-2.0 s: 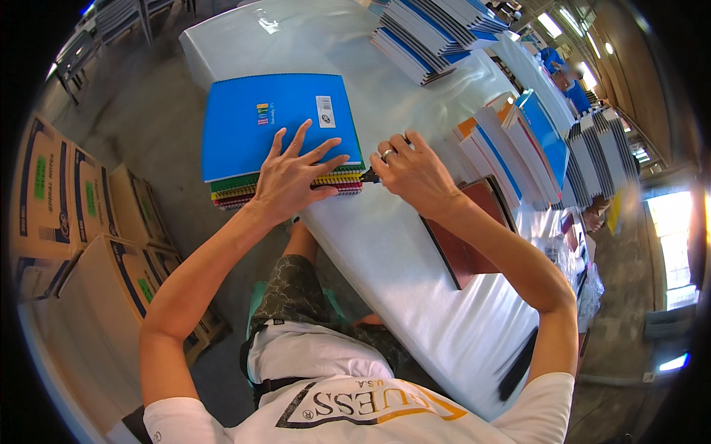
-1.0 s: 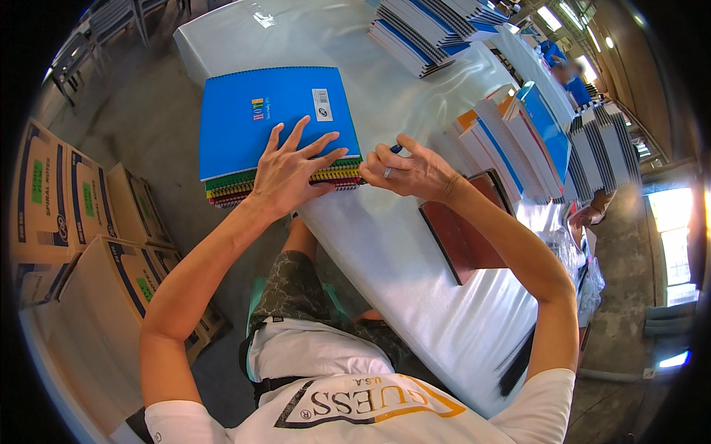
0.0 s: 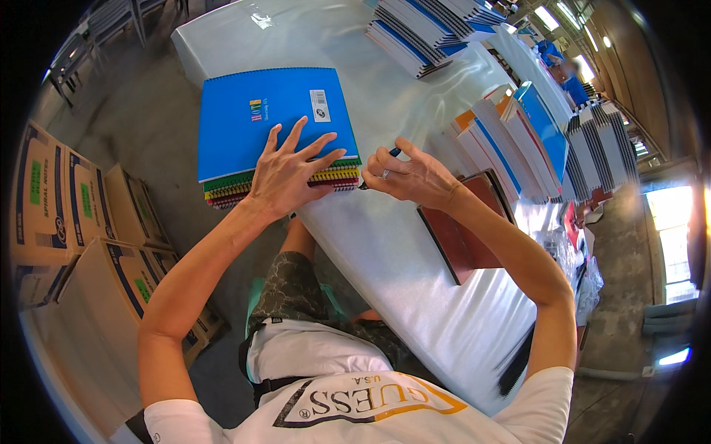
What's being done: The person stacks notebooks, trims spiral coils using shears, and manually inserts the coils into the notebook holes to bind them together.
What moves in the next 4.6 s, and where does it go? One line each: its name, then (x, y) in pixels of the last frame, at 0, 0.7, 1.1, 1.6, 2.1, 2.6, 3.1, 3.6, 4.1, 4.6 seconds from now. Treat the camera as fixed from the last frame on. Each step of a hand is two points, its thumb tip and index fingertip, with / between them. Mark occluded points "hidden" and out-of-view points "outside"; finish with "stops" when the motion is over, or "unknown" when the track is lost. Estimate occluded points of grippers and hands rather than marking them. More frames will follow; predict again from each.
stack of spiral notebooks with blue top cover: (276, 130) (278, 127) (279, 128) (279, 127) (274, 127) (279, 127) (273, 139) (301, 65) (344, 30) outside
blue-handled cutting pliers: (380, 169) (382, 175) (383, 174) (384, 165) (388, 177) (401, 194) (400, 207) stops
left hand: (326, 192)/(344, 154) (323, 195)/(348, 155) (321, 195)/(346, 155) (319, 193)/(346, 150) (321, 191)/(345, 152) (325, 204)/(319, 165) (283, 197)/(272, 197) (260, 98)/(241, 70) (307, 34)/(300, 9) outside
right hand: (383, 177)/(376, 171) (387, 181)/(375, 172) (381, 181)/(376, 177) (378, 177)/(373, 172) (372, 193)/(377, 189) (383, 188)/(394, 157) (261, 94)/(279, 93) (340, 66)/(322, 83) (367, 69)/(388, 69) outside

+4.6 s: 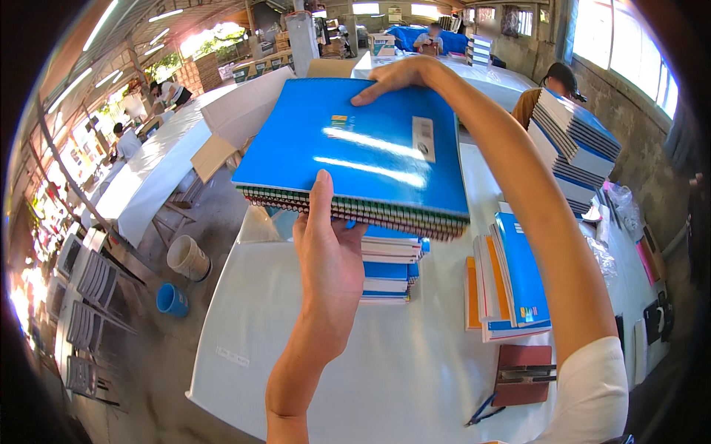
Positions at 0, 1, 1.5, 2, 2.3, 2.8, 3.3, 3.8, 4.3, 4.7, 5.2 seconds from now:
stack of spiral notebooks with blue top cover: (355, 153) (379, 171) stops
blue-handled cutting pliers: (483, 412) (486, 414) (555, 417) (583, 388) stops
light blue notebook: (522, 266) (522, 266) (537, 270) (536, 261) (536, 267) (541, 258) (548, 278) (579, 314) (607, 343) (594, 346) (561, 364)
left hand: (322, 179)/(333, 172) (554, 322)/(559, 264) (531, 317)/(541, 287) (528, 313)/(536, 281) (517, 321)/(535, 292) (526, 307)/(534, 281) (531, 315)/(542, 290) (569, 346)/(573, 319) (555, 362)/(546, 319) (542, 361)/(540, 323) (537, 367)/(529, 329)
right hand: (353, 112)/(367, 106) (462, 425)/(460, 407) (536, 429)/(536, 420) outside outside (507, 434)/(496, 429) outside (586, 325)/(577, 322) (625, 345)/(628, 332) (594, 356)/(598, 346) (560, 373)/(568, 351)

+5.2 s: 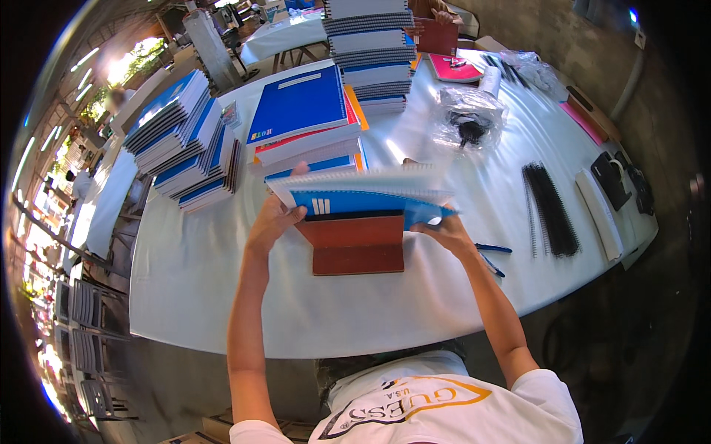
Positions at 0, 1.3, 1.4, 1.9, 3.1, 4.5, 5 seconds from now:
light blue notebook: (361, 200) (385, 181) (385, 181) (359, 211) (347, 216) (343, 223) (341, 228)
black spiral coil: hidden (542, 178) (521, 176) (459, 182) (476, 180) (448, 210) (452, 217)
small brown rubbing pad: (416, 178) (416, 178) (416, 178) (416, 178) (416, 178) (429, 203) (432, 200)
left hand: (304, 203)/(294, 168) (319, 188)/(261, 140) (421, 182)/(411, 116) (397, 200)/(395, 175) (412, 201)/(413, 172) (406, 234)/(394, 167) (404, 240)/(395, 172)
right hand: (409, 227)/(414, 198) (536, 181)/(532, 176) (524, 178)/(518, 173) (419, 189)/(414, 180) (430, 192)/(430, 182) (441, 194)/(413, 198) (449, 202)/(415, 202)

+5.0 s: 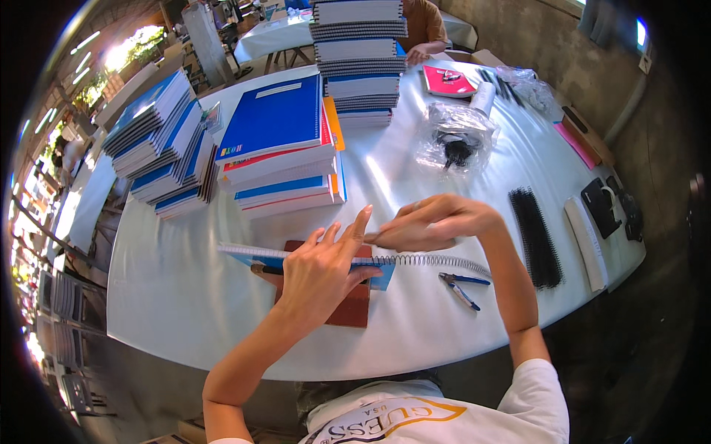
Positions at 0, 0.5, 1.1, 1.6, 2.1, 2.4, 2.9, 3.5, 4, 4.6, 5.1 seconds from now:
blue-handled cutting pliers: (461, 286) (461, 286) (461, 286) (461, 286) (461, 286) (461, 286) (461, 286) (461, 286) (461, 286) (464, 282) (400, 365)
light blue notebook: (308, 264) (310, 261) (313, 262) (311, 262) (320, 261) (318, 263) (314, 258) (317, 257) (315, 256) (328, 275) (327, 266)
black spiral coil: (428, 260) (416, 256) (391, 253) (392, 257) (381, 244) (360, 254) (332, 250) (329, 245) (314, 244) (387, 292) (389, 283)
small brown rubbing pad: (409, 238) (405, 232) (364, 241) (350, 230) (350, 223) (327, 234) (302, 230) (301, 227) (339, 204) (431, 193) (431, 193)
left hand: (376, 277)/(370, 206) (362, 273)/(352, 202) (341, 269)/(329, 197) (327, 268)/(318, 197) (310, 262)/(298, 195) (299, 259)/(286, 193) (265, 252)/(239, 207) (249, 246)/(244, 210) (239, 244)/(257, 206) (361, 353)/(356, 315) (374, 336)/(377, 308)
right hand: (426, 245)/(390, 239) (394, 246)/(370, 241) (370, 239)/(350, 232) (367, 221)/(345, 222) (339, 227)/(328, 225) (330, 223)/(323, 220) (309, 223)/(305, 223) (289, 222)/(294, 220) (329, 208)/(329, 199) (457, 291)/(463, 270) (389, 369)/(393, 350)

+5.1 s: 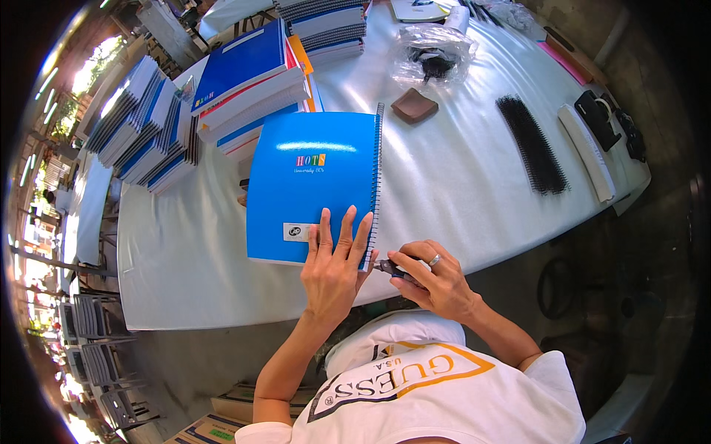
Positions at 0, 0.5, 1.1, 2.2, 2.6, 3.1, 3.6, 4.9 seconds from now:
blue-handled cutting pliers: (400, 270) (431, 206) (451, 157) stops
light blue notebook: (314, 186) (280, 186) (201, 256) stops
black spiral coil: (377, 186) (322, 182) hidden hidden hidden hidden hidden hidden
dark blue notebook: (240, 64) (240, 64) (240, 64) (236, 54) (237, 53) (233, 54) (229, 52) (291, 176)
left hand: (372, 248)/(367, 214) (265, 245)/(248, 211) (175, 223)/(152, 206) (257, 99)/(281, 73) (262, 101)/(283, 72) (261, 99)/(282, 72) (261, 89)/(274, 49) (245, 196)/(233, 159)
right hand: (392, 282)/(392, 257) (421, 211)/(413, 208) (425, 154)/(426, 141) (346, 124)/(339, 118) (274, 88)/(269, 98) (279, 92)/(272, 100) (272, 76)/(287, 96) (361, 213)/(373, 164)

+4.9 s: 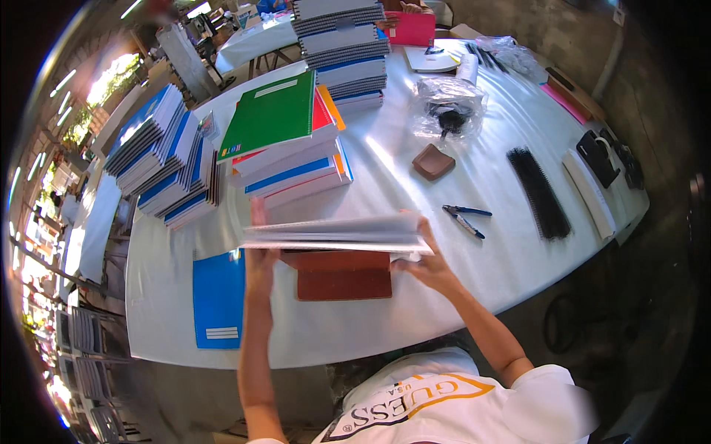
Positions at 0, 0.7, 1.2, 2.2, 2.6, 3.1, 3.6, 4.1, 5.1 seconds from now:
small brown rubbing pad: (433, 163) (433, 163) (433, 163) (433, 163) (433, 163) (433, 163) (433, 163) (433, 160) (416, 207)
dark blue notebook: (336, 235) (385, 225) (347, 235) (343, 241) (340, 239) (339, 237) (334, 242) (341, 243) (334, 238)
black spiral coil: hidden hidden (501, 165) (471, 200) (468, 200) (458, 209) (479, 220) (468, 241) (443, 220)
left hand: (277, 245)/(260, 203) (374, 261)/(318, 176) (392, 223)/(398, 185) (405, 235)/(412, 192) (403, 226)/(399, 188) (412, 234)/(417, 191) (410, 240)/(414, 204) (412, 261)/(421, 198) (399, 233)/(387, 167)
right hand: (388, 267)/(399, 219) (521, 172)/(523, 169) (497, 166)/(487, 159) (444, 218)/(432, 218) (446, 220)/(431, 214) (432, 222)/(436, 207) (426, 232)/(427, 223) (423, 179)/(432, 161) (438, 205)/(414, 206)

